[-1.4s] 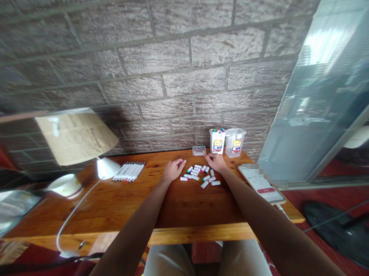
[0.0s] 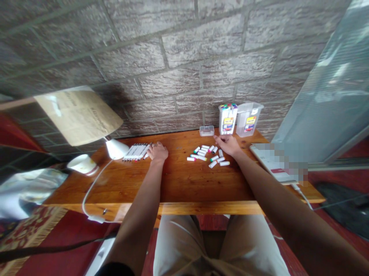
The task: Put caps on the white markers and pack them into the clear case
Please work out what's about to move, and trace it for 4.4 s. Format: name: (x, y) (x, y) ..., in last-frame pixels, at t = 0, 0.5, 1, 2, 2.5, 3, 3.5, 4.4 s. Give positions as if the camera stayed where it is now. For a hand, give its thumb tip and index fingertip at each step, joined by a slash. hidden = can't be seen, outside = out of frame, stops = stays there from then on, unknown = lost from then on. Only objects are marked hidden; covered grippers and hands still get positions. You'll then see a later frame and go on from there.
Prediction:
white dual-tip marker: (169, 151) (185, 150) (198, 148) (202, 143) (203, 146) (202, 142) (203, 141) (201, 145)
left hand: (165, 147)/(162, 144) (187, 142)/(187, 141) (196, 144)/(196, 135) (199, 145)/(201, 143) (199, 146)/(201, 142) (199, 147)/(201, 141) (200, 148)/(202, 145) (200, 149)/(203, 145)
right hand: (214, 136)/(217, 145) (214, 134)/(217, 144) (198, 144)/(203, 153) (199, 143)/(202, 152) (202, 145)/(204, 151) (200, 144)/(199, 146) (202, 143)/(198, 140) (203, 141)/(198, 141)

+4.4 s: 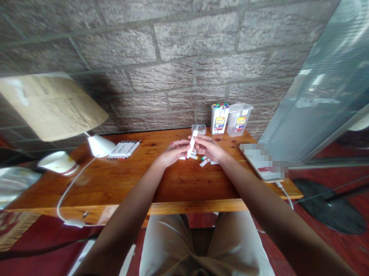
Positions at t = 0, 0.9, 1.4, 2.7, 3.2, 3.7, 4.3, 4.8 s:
white dual-tip marker: (192, 144) (192, 145) (194, 162) (194, 159) (207, 138) (206, 134) (212, 132) (196, 146)
left hand: (191, 147)/(194, 144) (192, 149)/(195, 146) (189, 170)/(195, 167) (190, 169)/(196, 165) (187, 142)/(187, 144) (184, 136)/(181, 139) (185, 137)/(184, 141) (194, 145)/(191, 147)
right hand: (194, 140)/(189, 140) (194, 141)/(191, 142) (198, 162)/(193, 159) (196, 159)/(192, 158) (209, 132)/(205, 133) (206, 127)/(204, 127) (211, 126)/(209, 126) (194, 143)/(197, 143)

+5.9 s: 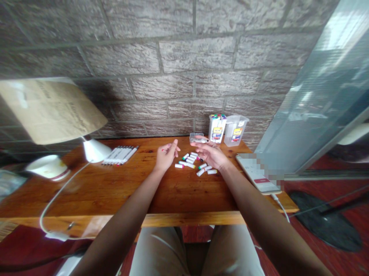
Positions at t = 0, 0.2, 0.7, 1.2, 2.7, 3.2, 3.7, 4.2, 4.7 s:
white dual-tip marker: (201, 142) (201, 140) (188, 164) (188, 168) (201, 142) (216, 141) stops
left hand: (179, 140)/(180, 151) (175, 139)/(177, 150) (175, 139)/(177, 150) (175, 139)/(177, 150) (179, 142)/(180, 152) (192, 160)/(192, 162) (188, 161)/(189, 160) (189, 163)/(190, 160) (189, 164)/(190, 160)
right hand: (198, 145)/(195, 138) (197, 144)/(194, 141) (187, 169)/(181, 166) (189, 175)/(181, 170) (199, 140)/(202, 144) (218, 133)/(218, 143) (219, 133)/(219, 141) stops

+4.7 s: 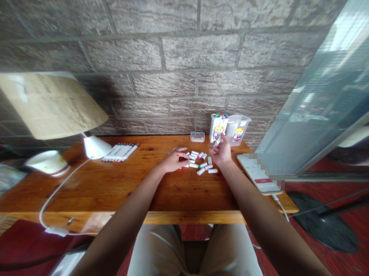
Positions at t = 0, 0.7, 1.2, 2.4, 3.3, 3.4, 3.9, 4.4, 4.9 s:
white cap with pink end: hidden (180, 167) (174, 173) (174, 171) (181, 160) stops
left hand: (190, 163)/(190, 159) (191, 163)/(190, 160) (189, 159)/(188, 158) (176, 176)/(176, 170) (183, 160)/(181, 159) (183, 157)/(182, 156) (191, 162)/(192, 158) (192, 162)/(193, 161) (192, 164)/(192, 161)

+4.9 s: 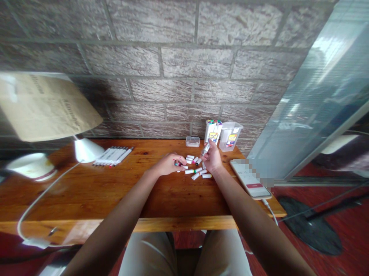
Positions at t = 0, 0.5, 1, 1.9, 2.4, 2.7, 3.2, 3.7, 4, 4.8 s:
white dual-tip marker: (206, 149) (206, 150) (198, 149) (200, 134) (204, 135) (204, 136) (201, 138) (205, 137) (202, 140) (205, 135)
white cap with dark blue end: (184, 166) (180, 143) (174, 143) (180, 143) (179, 147) stops
left hand: (186, 169)/(187, 166) (181, 146)/(184, 142) (177, 146)/(175, 143) (185, 146)/(185, 143) (183, 150)/(183, 144) (181, 149)/(181, 146) stops
right hand: (209, 138)/(206, 146) (209, 138)/(206, 145) (200, 138)/(198, 146) (202, 129)/(200, 138) (206, 128)/(202, 135) (204, 128)/(204, 138) (193, 137)/(192, 143) (199, 133)/(199, 139) (194, 138)/(194, 142) (204, 128)/(203, 138)

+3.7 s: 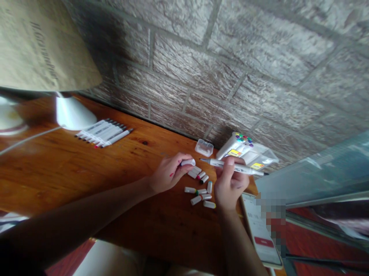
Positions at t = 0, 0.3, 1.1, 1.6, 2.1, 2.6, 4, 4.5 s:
white dual-tip marker: (233, 166) (228, 171) (233, 163) (221, 165) (219, 164) (218, 163) (227, 157) (232, 162)
right hand: (228, 159)/(221, 162) (219, 163)/(215, 166) (237, 153)/(227, 162) (218, 156)/(213, 162) (218, 156)/(212, 161) (216, 156)/(211, 161) (228, 153)/(224, 152) (225, 155)/(222, 159)

